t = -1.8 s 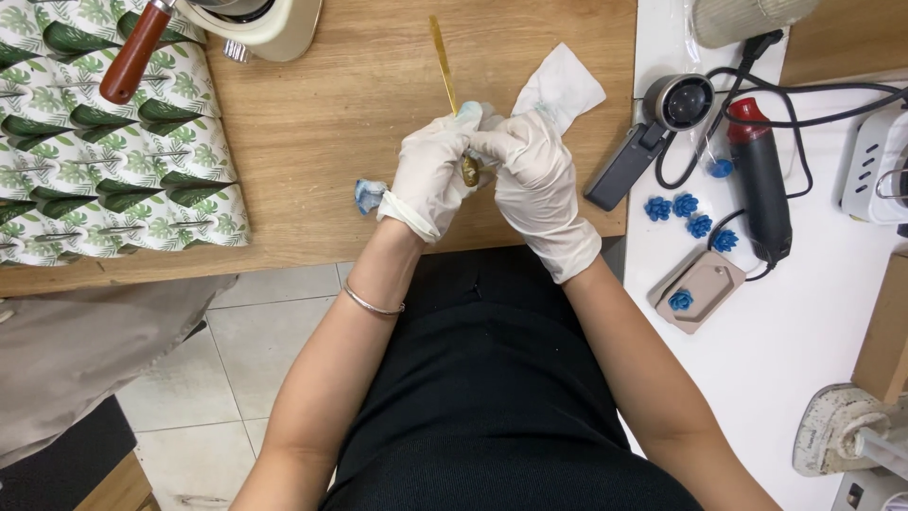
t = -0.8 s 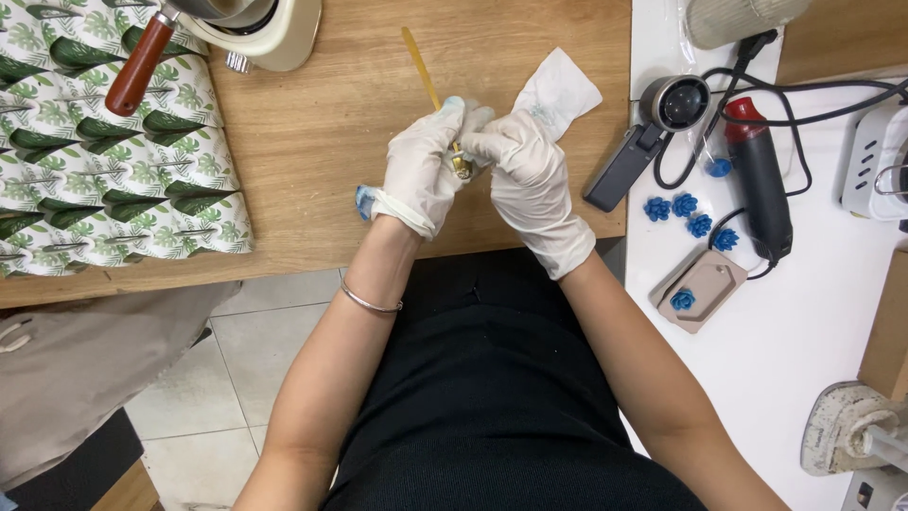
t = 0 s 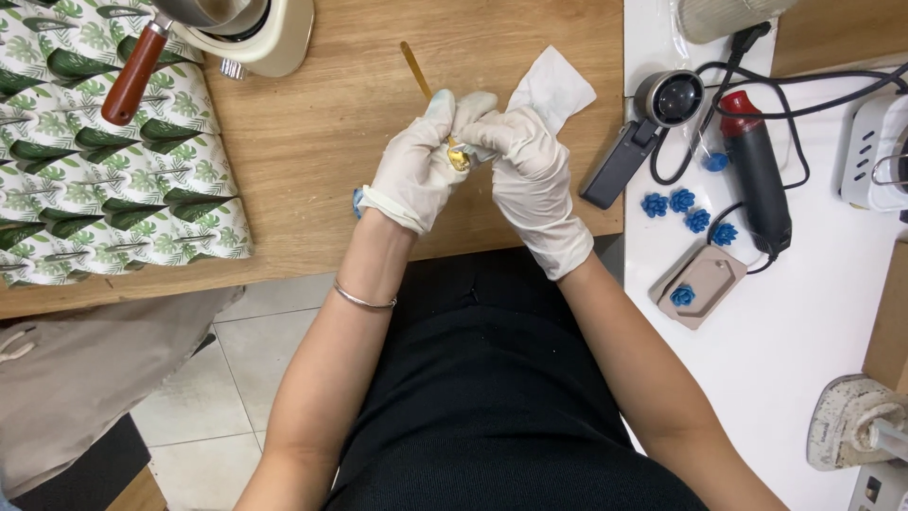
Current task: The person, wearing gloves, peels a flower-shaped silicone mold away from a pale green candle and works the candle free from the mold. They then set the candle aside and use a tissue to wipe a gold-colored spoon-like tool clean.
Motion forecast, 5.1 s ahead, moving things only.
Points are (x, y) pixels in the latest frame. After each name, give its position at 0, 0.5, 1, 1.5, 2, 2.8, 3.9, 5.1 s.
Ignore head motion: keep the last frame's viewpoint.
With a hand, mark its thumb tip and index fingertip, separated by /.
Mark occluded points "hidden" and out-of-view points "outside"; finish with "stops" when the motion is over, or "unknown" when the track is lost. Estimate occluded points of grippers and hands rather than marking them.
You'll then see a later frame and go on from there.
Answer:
gold long-handled spoon: (430, 102) (430, 101) (434, 104) (425, 105) (425, 117) (413, 110) (457, 152) (465, 157)
small folded tissue scrap: (475, 155) hidden hidden hidden hidden (478, 128) (515, 80) (521, 80)
left hand: (438, 102)/(473, 103) (435, 105)/(461, 94) (451, 113)/(463, 112) (441, 107)/(457, 102) (452, 115)/(453, 110) (450, 101)/(444, 124) (459, 167)/(468, 170) (468, 172)/(484, 190)
right hand: (488, 146)/(468, 141) (479, 150)/(463, 148) (465, 159)/(450, 160) (476, 174)/(463, 174) (511, 168)/(512, 157) (480, 136)/(487, 126) (518, 85)/(521, 75) (532, 86)/(534, 76)

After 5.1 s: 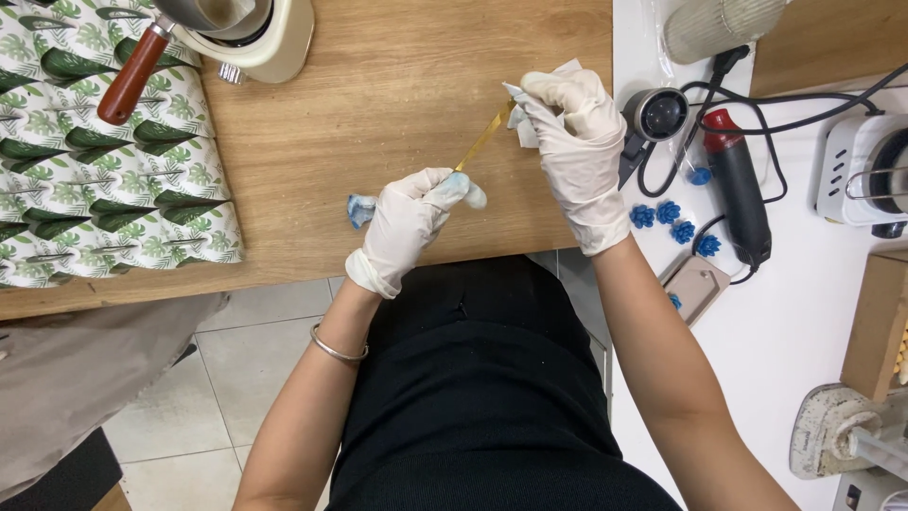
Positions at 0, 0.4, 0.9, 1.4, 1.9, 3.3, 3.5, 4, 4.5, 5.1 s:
gold long-handled spoon: (460, 166) (464, 168) (467, 170) (467, 174) (471, 176) (468, 183) (467, 184) (466, 182) (464, 182) (463, 189)
small folded tissue scrap: (514, 92) (523, 91) (523, 107) (509, 121) (505, 123) (498, 130) (496, 132) (498, 135) (495, 130) (493, 125)
left hand: (463, 181)/(477, 198) (468, 181)/(482, 204) (478, 150)/(500, 155) (479, 156)/(496, 116) (482, 163)/(491, 118) (479, 163)/(489, 131) (480, 162)/(488, 133) (479, 162)/(490, 138) (475, 159)/(490, 142) (461, 164)/(489, 177)
right hand: (524, 98)/(527, 89) (521, 99)/(528, 89) (525, 116)/(513, 102) (519, 127)/(509, 109) (517, 130)/(504, 110) (504, 135)/(498, 115) (502, 140)/(505, 123) (502, 142)/(505, 125) (499, 148)/(498, 134) (499, 126)/(495, 112)

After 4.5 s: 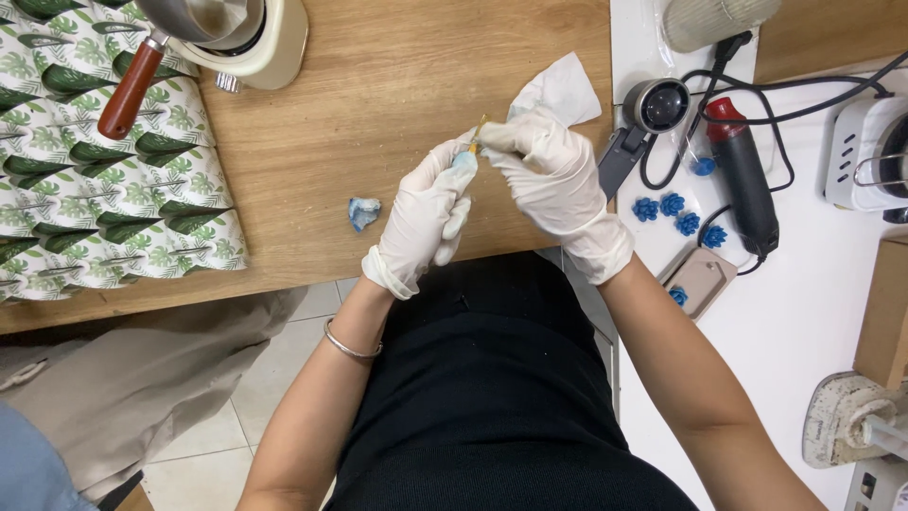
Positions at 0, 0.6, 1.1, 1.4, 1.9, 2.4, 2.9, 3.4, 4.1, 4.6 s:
gold long-handled spoon: (458, 180) (458, 187) (455, 167) (473, 169) (467, 166) (464, 162) (461, 159) (453, 160) stops
small folded tissue scrap: (488, 127) (486, 122) (515, 100) (477, 153) (494, 137) (477, 156) (472, 153) (547, 113) (501, 119) (473, 143)
left hand: (468, 157)/(484, 139) (455, 162)/(484, 174) (448, 174)/(479, 187) (460, 177)/(484, 190) (457, 176)/(483, 188) (454, 174)/(481, 187) (452, 173)/(476, 184) (447, 162)/(449, 197) (449, 169)/(451, 205) (439, 164)/(454, 201)
right hand: (492, 145)/(490, 131) (493, 123)/(489, 109) (512, 112)/(519, 93) (485, 151)/(490, 142) (497, 145)/(507, 133) (484, 154)/(492, 147) (476, 160)/(484, 154) (537, 127)/(552, 106) (500, 135)/(507, 120) (479, 155)/(480, 139)

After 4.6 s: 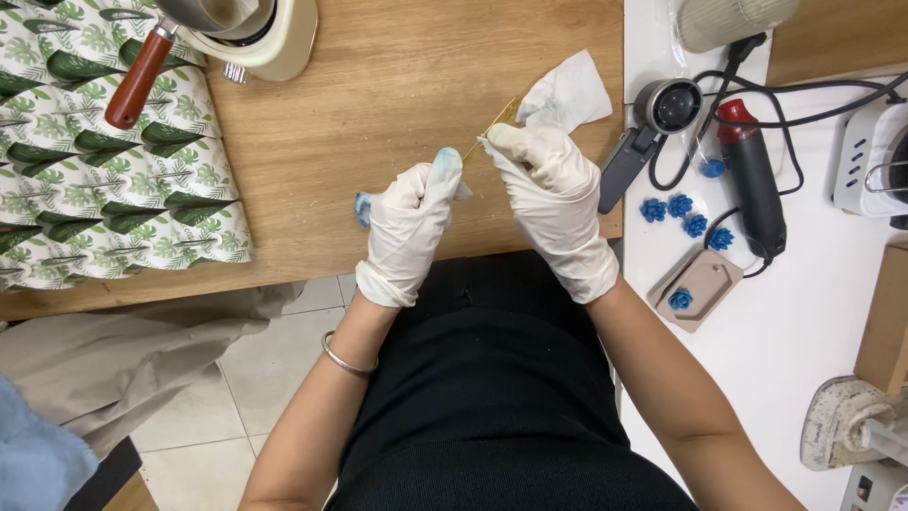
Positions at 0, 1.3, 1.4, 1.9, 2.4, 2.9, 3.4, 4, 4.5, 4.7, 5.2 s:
gold long-handled spoon: (464, 160) (465, 163) (463, 161) (461, 160) (464, 164) (467, 162) (443, 174) (430, 152) (457, 167) (452, 165) (492, 170)
white tissue sheet: (566, 94) (566, 94) (566, 94) (566, 94) (566, 94) (566, 94) (566, 94) (559, 97) (456, 139) (472, 107) (562, 76)
small folded tissue scrap: (485, 141) (450, 187) (453, 185) (456, 171) (445, 188) (495, 173) (531, 163) (540, 177) stops
left hand: (450, 162)/(463, 199) (398, 162)/(456, 180) (404, 161)/(452, 176) (408, 155)/(456, 180) (396, 148)/(456, 185) (397, 152)/(454, 185) (447, 178)/(449, 173) (425, 185)/(432, 159) (449, 190)/(459, 199) (445, 189)/(456, 198) (415, 229)/(430, 212)
right hand: (490, 153)/(493, 137) (458, 198)/(458, 190) (463, 194)/(462, 183) (460, 185)/(465, 172) (453, 195)/(453, 183) (456, 200)/(451, 186) (529, 170)/(540, 159) (547, 119)/(556, 109) (467, 140)/(484, 129) (485, 100)/(507, 89) (557, 69)/(571, 61)

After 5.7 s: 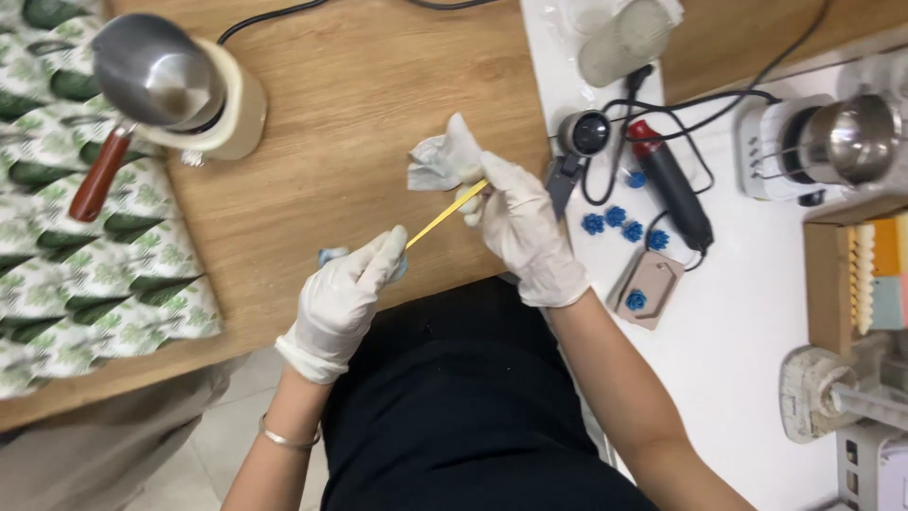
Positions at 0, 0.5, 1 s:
gold long-handled spoon: (443, 217) (650, 63) (622, 36)
left hand: (381, 268)/(397, 232) (391, 251)/(398, 232) (421, 270)/(419, 247)
right hand: (492, 158)/(464, 175) (681, 76)/(665, 79) (635, 29)/(647, 23)

